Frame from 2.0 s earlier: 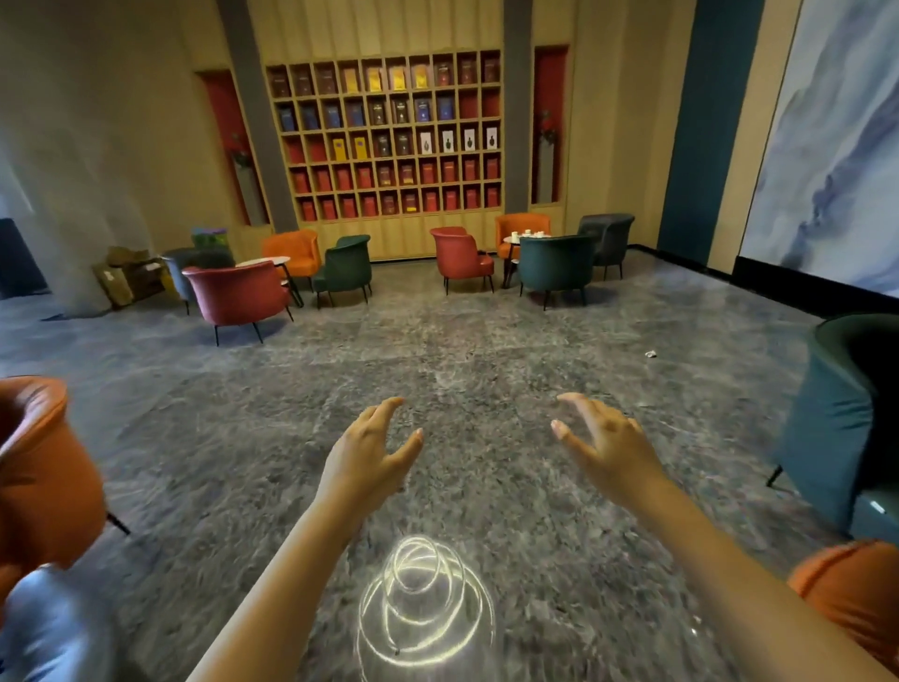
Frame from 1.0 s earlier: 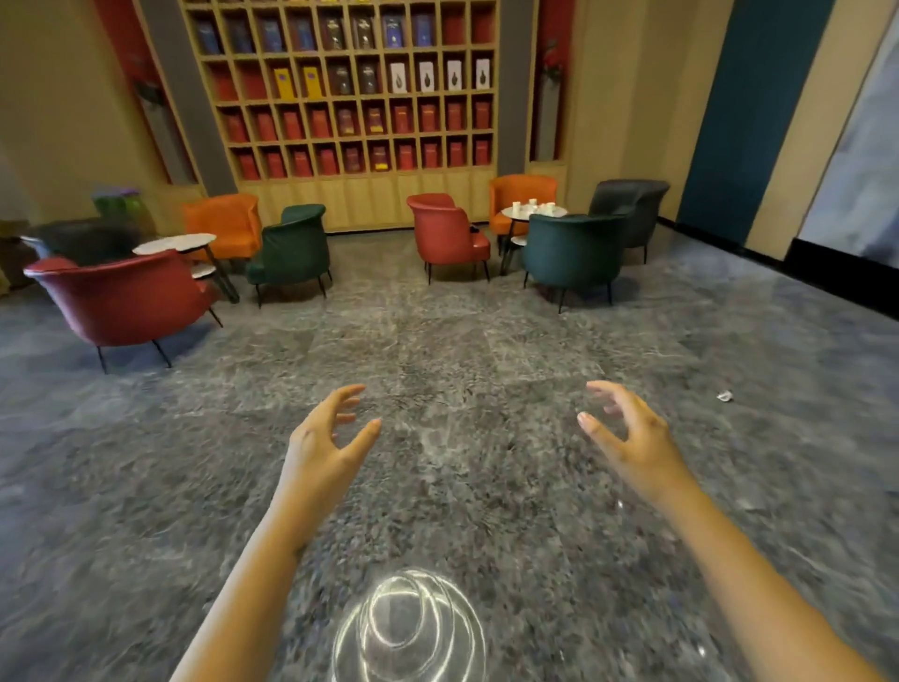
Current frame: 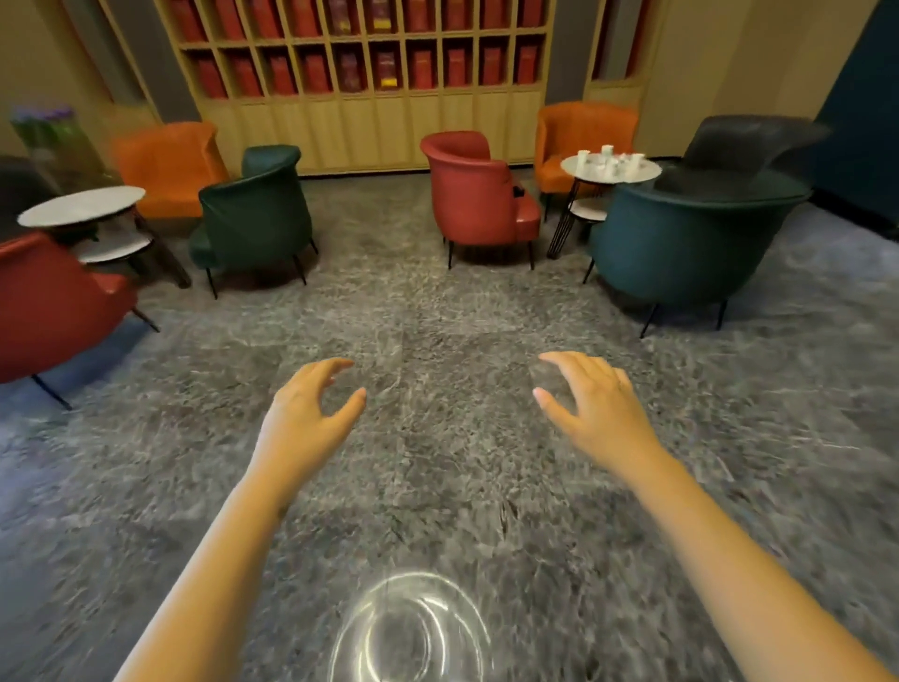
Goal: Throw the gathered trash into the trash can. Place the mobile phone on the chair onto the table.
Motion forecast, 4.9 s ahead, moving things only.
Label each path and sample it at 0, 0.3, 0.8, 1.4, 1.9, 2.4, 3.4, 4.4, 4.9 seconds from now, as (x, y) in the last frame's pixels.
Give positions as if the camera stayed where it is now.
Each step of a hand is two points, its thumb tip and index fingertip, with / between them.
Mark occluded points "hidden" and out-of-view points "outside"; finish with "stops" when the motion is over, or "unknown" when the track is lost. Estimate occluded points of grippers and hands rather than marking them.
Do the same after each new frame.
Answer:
black rectangular plastic tray: (517, 191) (517, 191) (517, 191) (517, 191) (517, 191) (517, 191) (508, 190) (565, 142) (586, 164)
left hand: (363, 389)/(351, 358) (450, 233)/(443, 217) (514, 147)/(509, 141) (527, 109)/(526, 103) (527, 104)/(523, 100) (514, 110)/(509, 110) (505, 189)/(494, 188) (559, 139)/(555, 137) (582, 160)/(580, 157)
right hand: (533, 386)/(538, 353) (542, 245)/(547, 231) (562, 154)/(566, 149) (561, 116)/(565, 112) (558, 104)/(559, 102) (540, 111)/(540, 109) (513, 188)/(512, 185) (572, 142)/(577, 136) (591, 166)/(600, 162)

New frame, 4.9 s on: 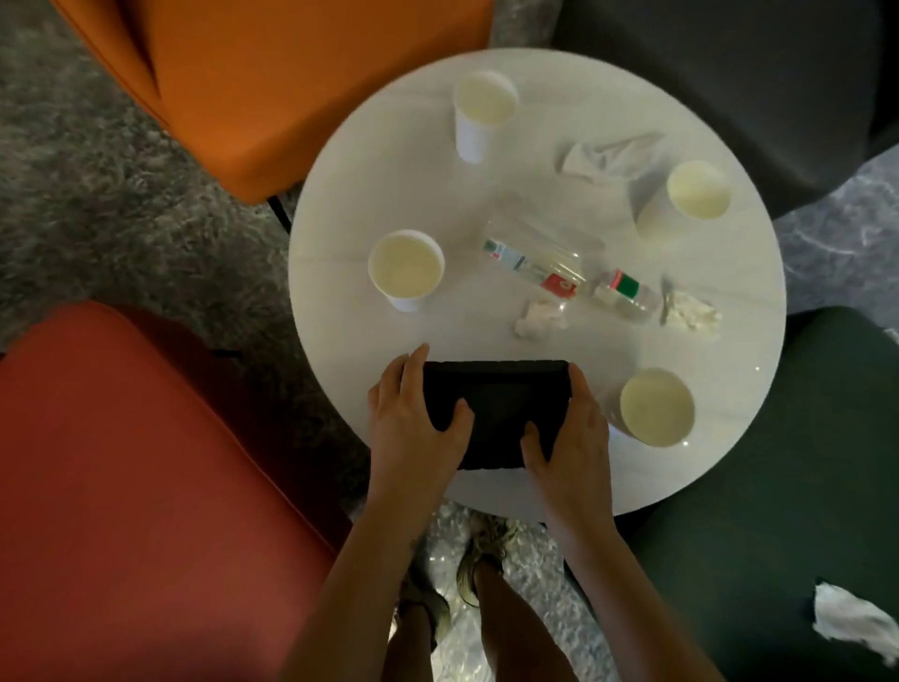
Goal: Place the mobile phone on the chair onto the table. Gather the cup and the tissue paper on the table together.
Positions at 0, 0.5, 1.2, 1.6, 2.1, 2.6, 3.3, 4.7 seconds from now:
white paper cup: (650, 406) (650, 406) (650, 406) (637, 410) (620, 289) (407, 243) (386, 192) hidden
white paper cup: (406, 269) (406, 269) (406, 269) (406, 269) (406, 269) (384, 287) (382, 252) hidden
white paper cup: (483, 114) (483, 114) (483, 114) (483, 114) (483, 114) (483, 114) (483, 114) (554, 148)
left hand: (463, 396)/(424, 336) (466, 394)/(425, 336) (575, 388)/(559, 317) (600, 402)/(583, 339) (509, 321)/(473, 249) (405, 301)/(351, 231) (415, 222)/(365, 154) (652, 122)/(597, 36)
right hand: (529, 422)/(559, 364) (522, 419)/(558, 366) (617, 396)/(670, 327) (606, 441)/(654, 363) (580, 323)/(638, 217) (379, 277)/(417, 185) (444, 138)/(506, 87) (630, 202)/(712, 121)

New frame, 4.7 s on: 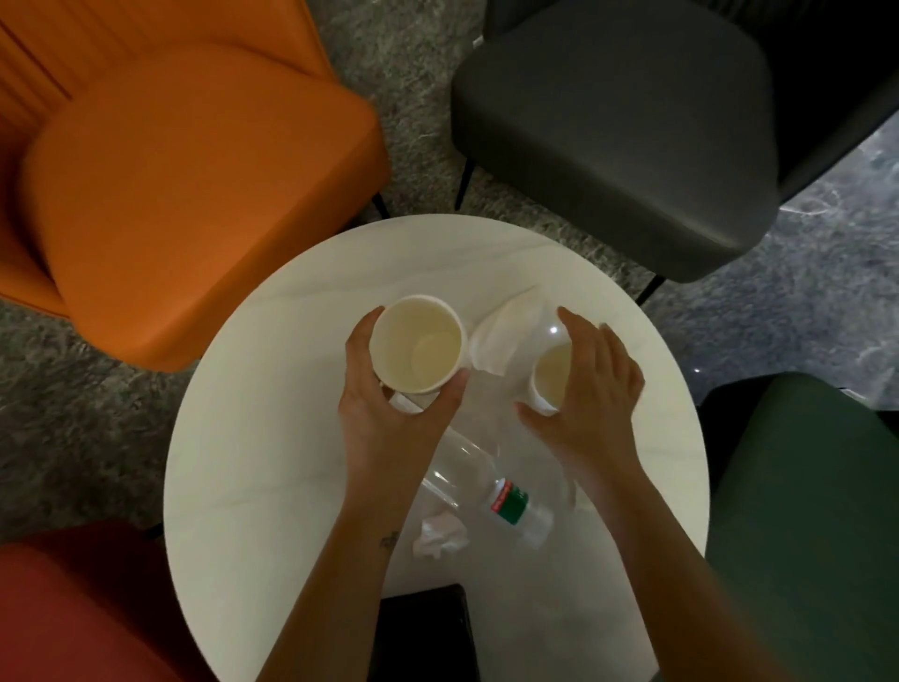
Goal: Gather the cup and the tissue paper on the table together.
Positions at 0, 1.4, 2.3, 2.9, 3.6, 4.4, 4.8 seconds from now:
white paper cup: (553, 377) (292, 385) (299, 394) stops
large crumpled white tissue: (504, 328) (477, 338) (501, 387) (439, 534) (380, 601) (293, 580) (276, 509)
small crumpled white tissue: (580, 495) (580, 495) (580, 495) (590, 512) (414, 623) hidden hidden
left hand: (474, 375)/(391, 310) (340, 384)/(253, 361) (458, 383)/(422, 319) (418, 526)/(437, 502) (380, 586)/(388, 550) (307, 572)/(302, 551) (230, 517)/(244, 457)
right hand: (502, 398)/(562, 313) (474, 365)/(488, 319) (512, 374)/(504, 365) (582, 520)/(578, 478) (396, 599)/(382, 575) (313, 551)/(294, 544) (267, 502)/(273, 470)

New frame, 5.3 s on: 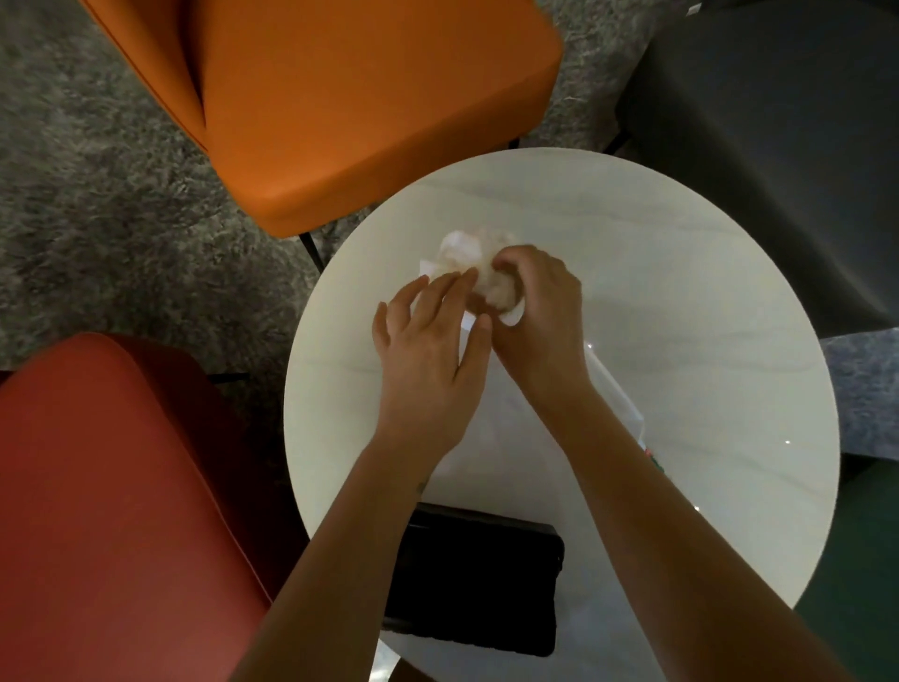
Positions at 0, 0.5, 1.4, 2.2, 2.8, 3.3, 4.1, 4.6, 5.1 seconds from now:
white paper cup: (475, 278) (475, 278) (498, 307) (515, 332) stops
clear plastic bottle: (618, 405) (618, 405) (582, 372) (675, 492) (713, 467) (710, 485) (707, 498) stops
large crumpled white tissue: (471, 267) (471, 277) (494, 300) (521, 326) stops
left hand: (479, 306)/(471, 273) (454, 324)/(452, 286) (528, 339)/(468, 260) (662, 515)/(710, 443) (738, 521)/(738, 434) (708, 543)/(698, 429) outside outside outside
right hand: (461, 289)/(493, 273) (462, 329)/(477, 271) (548, 395)/(593, 329) (728, 416)/(689, 420) (660, 499)/(710, 446) (646, 520)/(730, 464) outside outside outside

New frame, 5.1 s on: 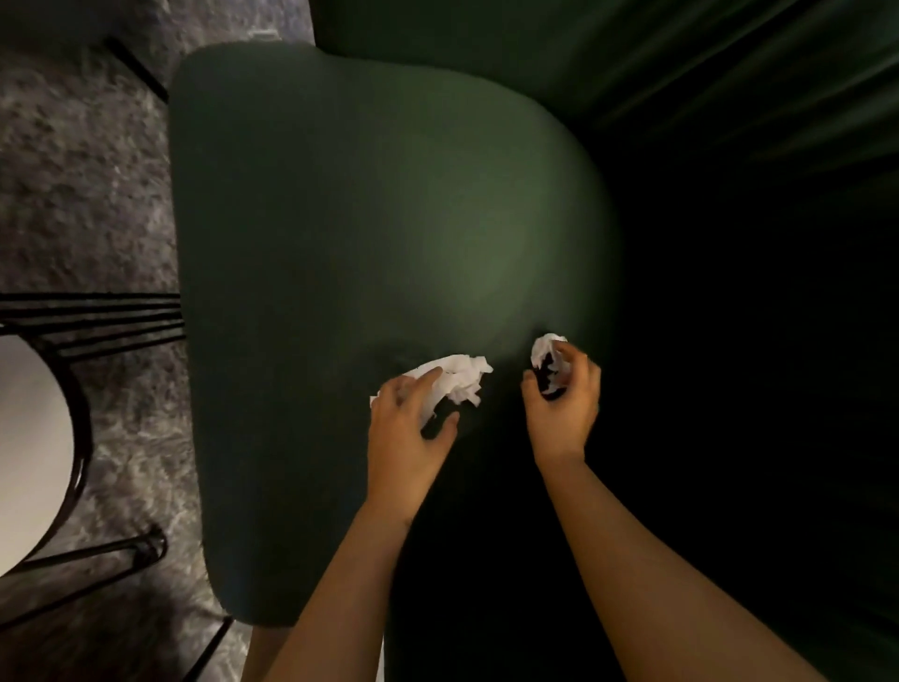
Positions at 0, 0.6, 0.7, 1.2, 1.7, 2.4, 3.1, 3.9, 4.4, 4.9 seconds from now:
large crumpled white tissue: (447, 381) (432, 369) (414, 357) (218, 373) outside outside outside outside outside hidden
small crumpled white tissue: (549, 360) (535, 352) (525, 352) (265, 322) hidden hidden hidden hidden hidden hidden
left hand: (457, 413)/(441, 366) (408, 384)/(412, 377) (396, 378)/(400, 356) (149, 386)/(182, 344) outside unknown
right hand: (527, 373)/(555, 344) (527, 361)/(552, 341) (517, 359)/(536, 343) (225, 389)/(222, 370) outside unknown

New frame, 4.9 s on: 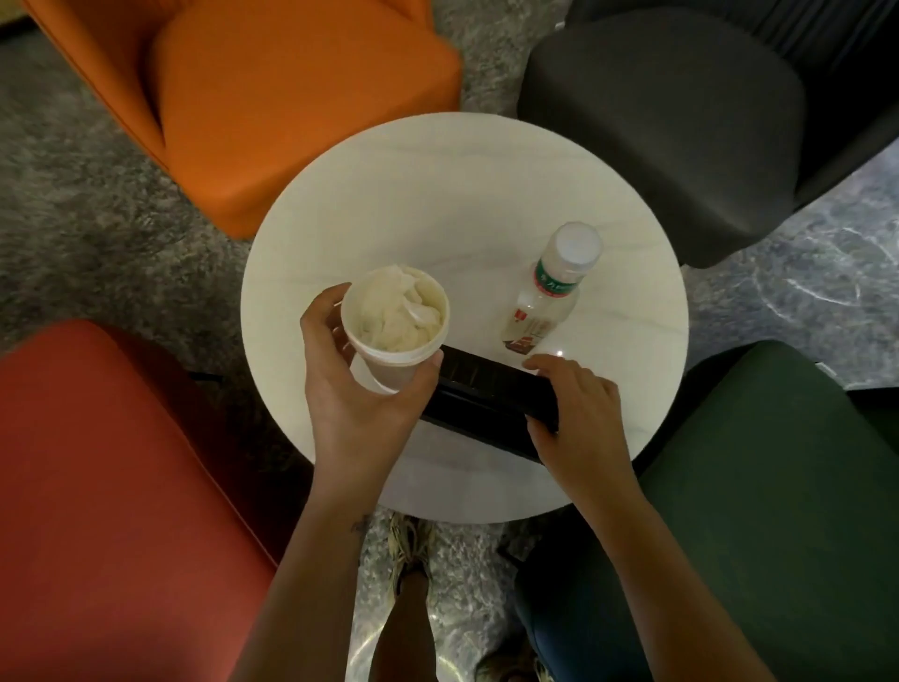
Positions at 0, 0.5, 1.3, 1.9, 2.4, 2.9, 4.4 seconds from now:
black rectangular plastic tray: (485, 401) (538, 354) (571, 353) (542, 316) (517, 290) (544, 286) (572, 259)
white paper cup: (396, 322) (504, 400) (530, 396) (458, 318) (438, 310) (470, 291) (482, 240)
clear plastic bottle: (551, 290) (551, 290) (551, 290) (551, 290) (560, 254) (565, 258) (626, 239)
large crumpled white tissue: (398, 309) (512, 396) (542, 392) (470, 302) (447, 294) (480, 272) (499, 215)
left hand: (440, 353)/(357, 285) (527, 449)/(504, 348) (552, 456)/(543, 329) (509, 370)/(446, 254) (476, 356)/(422, 250) (512, 322)/(454, 221) (534, 272)/(478, 172)
right hand: (528, 415)/(525, 368) (555, 389)/(565, 343) (559, 374)/(557, 321) (563, 321)/(574, 278) (533, 292)/(554, 227) (516, 295)/(550, 234) (561, 269)/(591, 224)

